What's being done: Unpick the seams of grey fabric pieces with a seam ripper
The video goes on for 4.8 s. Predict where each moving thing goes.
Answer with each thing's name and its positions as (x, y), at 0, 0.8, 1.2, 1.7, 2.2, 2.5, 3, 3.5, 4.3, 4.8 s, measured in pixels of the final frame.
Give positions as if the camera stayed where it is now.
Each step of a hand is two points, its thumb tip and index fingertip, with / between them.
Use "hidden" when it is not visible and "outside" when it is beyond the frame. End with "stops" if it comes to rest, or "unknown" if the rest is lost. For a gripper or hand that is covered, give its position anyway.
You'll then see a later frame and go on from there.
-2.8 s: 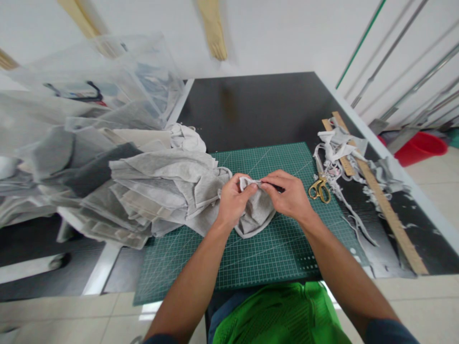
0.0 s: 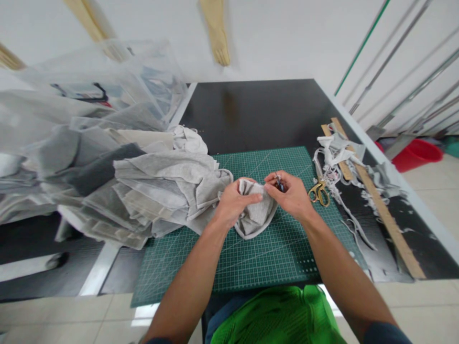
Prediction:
dark-handled seam ripper: (280, 183) (277, 184) (276, 187) (275, 188) (279, 183) (280, 178) (277, 185) (275, 186) (273, 189) (272, 189)
left hand: (264, 196)/(253, 186) (253, 185)/(241, 181) (255, 186)/(243, 181) (255, 186)/(243, 182) (255, 186)/(244, 183) (256, 186)/(246, 184) (257, 186)/(248, 184) (258, 186)/(254, 184) (261, 187)/(259, 187) (262, 189)/(260, 187)
right hand: (265, 187)/(266, 183) (268, 187)/(263, 179) (265, 191)/(260, 184) (265, 192)/(260, 186) (271, 182)/(266, 184) (278, 173)/(271, 176) (265, 190)/(263, 182) (265, 190)/(261, 181) (263, 191)/(258, 185) (261, 191)/(257, 185)

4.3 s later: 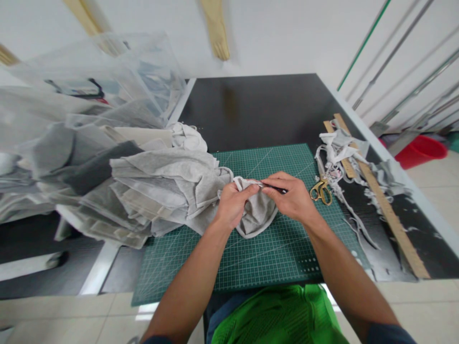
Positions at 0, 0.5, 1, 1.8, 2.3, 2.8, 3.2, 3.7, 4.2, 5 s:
light grey hemmed fabric piece: (256, 209) (256, 210) (256, 210) (255, 209) (254, 210) (255, 210) (258, 207) (259, 207) (271, 225) (266, 218)
dark-handled seam ripper: (274, 187) (274, 188) (274, 188) (270, 187) (270, 187) (271, 188) (286, 176) (287, 186) (313, 181) (293, 175)
left hand: (262, 186)/(260, 185) (263, 188)/(261, 186) (263, 188)/(261, 186) (261, 187)/(259, 185) (261, 188)/(260, 187) (261, 188)/(259, 187) (259, 185)/(256, 185) (250, 179)/(245, 180) (249, 194)/(240, 190) (256, 182)/(248, 180)
right hand: (264, 189)/(259, 183) (262, 190)/(258, 183) (263, 189)/(259, 184) (264, 187)/(259, 181) (264, 187)/(258, 182) (264, 187)/(257, 183) (276, 174)/(274, 171) (272, 194)/(273, 191) (295, 190)/(293, 190) (275, 180)/(276, 180)

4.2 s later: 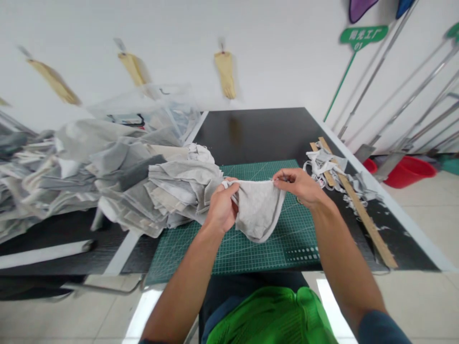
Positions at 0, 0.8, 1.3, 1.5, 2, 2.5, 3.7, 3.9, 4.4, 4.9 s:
dark-handled seam ripper: (285, 178) (275, 177) (272, 184) (271, 184) (270, 184) (267, 186) (266, 188) stops
left hand: (242, 185)/(237, 184) (249, 182)/(244, 182) (250, 190)/(241, 190) (250, 189)/(241, 188) (251, 189)/(244, 183) (250, 187)/(245, 182) (252, 189)/(247, 183) stops
right hand: (274, 184)/(274, 185) (263, 180)/(264, 182) (260, 185)/(260, 188) (261, 186)/(262, 185) (263, 186)/(261, 180) (258, 190)/(256, 181) (258, 191)/(255, 185) stops

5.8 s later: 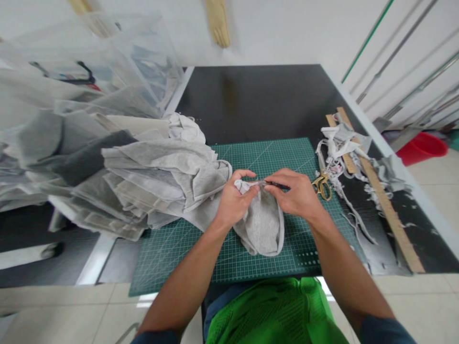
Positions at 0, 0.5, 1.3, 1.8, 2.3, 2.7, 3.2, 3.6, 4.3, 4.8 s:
dark-handled seam ripper: (277, 184) (277, 185) (275, 184) (275, 185) (275, 185) (274, 186) (274, 186) (273, 186) (272, 187) (291, 172)
left hand: (262, 187)/(254, 177) (262, 188)/(255, 179) (263, 187)/(259, 182) (262, 187)/(259, 183) (262, 187)/(260, 184) (261, 187)/(261, 185) (261, 187)/(262, 185) (261, 187)/(261, 185) (262, 188)/(260, 186) (257, 186)/(257, 182)
right hand: (266, 187)/(263, 184) (267, 186)/(263, 185) (265, 187)/(261, 183) (264, 188)/(261, 184) (264, 188)/(261, 183) (264, 188)/(261, 186) (264, 188)/(260, 186) (264, 188)/(260, 186) (263, 189)/(258, 187) (279, 171)/(283, 159)

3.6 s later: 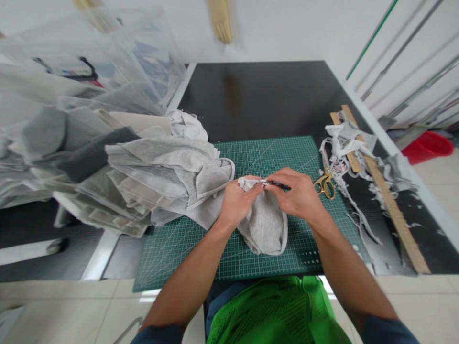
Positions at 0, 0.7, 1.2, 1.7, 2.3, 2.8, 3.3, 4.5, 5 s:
light grey hemmed fabric piece: (264, 218) (264, 218) (264, 212) (264, 207) (261, 205) (262, 206) (262, 208) (264, 212) (264, 213)
dark-handled seam ripper: (278, 184) (277, 185) (296, 170) (291, 172) (291, 170) (288, 173) (276, 184) (280, 188) (280, 189)
left hand: (265, 185)/(265, 183) (266, 186)/(264, 184) (261, 184)/(260, 180) (254, 182)/(254, 172) (257, 182)/(242, 184) (260, 182)/(251, 177) (261, 180)/(258, 177) (265, 186)/(265, 182) (267, 187)/(266, 186)
right hand: (268, 186)/(264, 184) (267, 187)/(262, 185) (283, 169)/(287, 157) (275, 179)/(277, 174) (280, 172)/(284, 169) (281, 176)/(277, 165) (272, 186)/(264, 173) (270, 188)/(262, 179) (269, 188)/(263, 182)

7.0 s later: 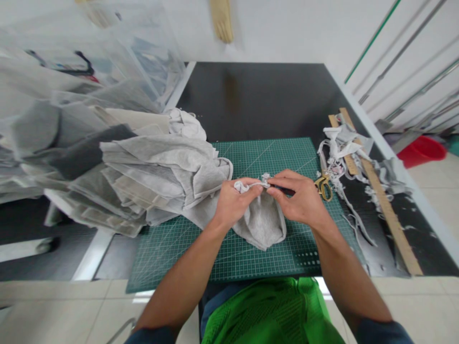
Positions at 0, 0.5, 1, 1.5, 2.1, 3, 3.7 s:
dark-handled seam ripper: (281, 189) (280, 189) (281, 188) (275, 190) (274, 190) (286, 179) (282, 180)
right hand: (269, 190)/(264, 184) (268, 189)/(263, 184) (270, 187)/(264, 183) (269, 191)/(259, 183) (268, 190)/(259, 186) (277, 177)/(272, 177) (265, 188)/(268, 177)

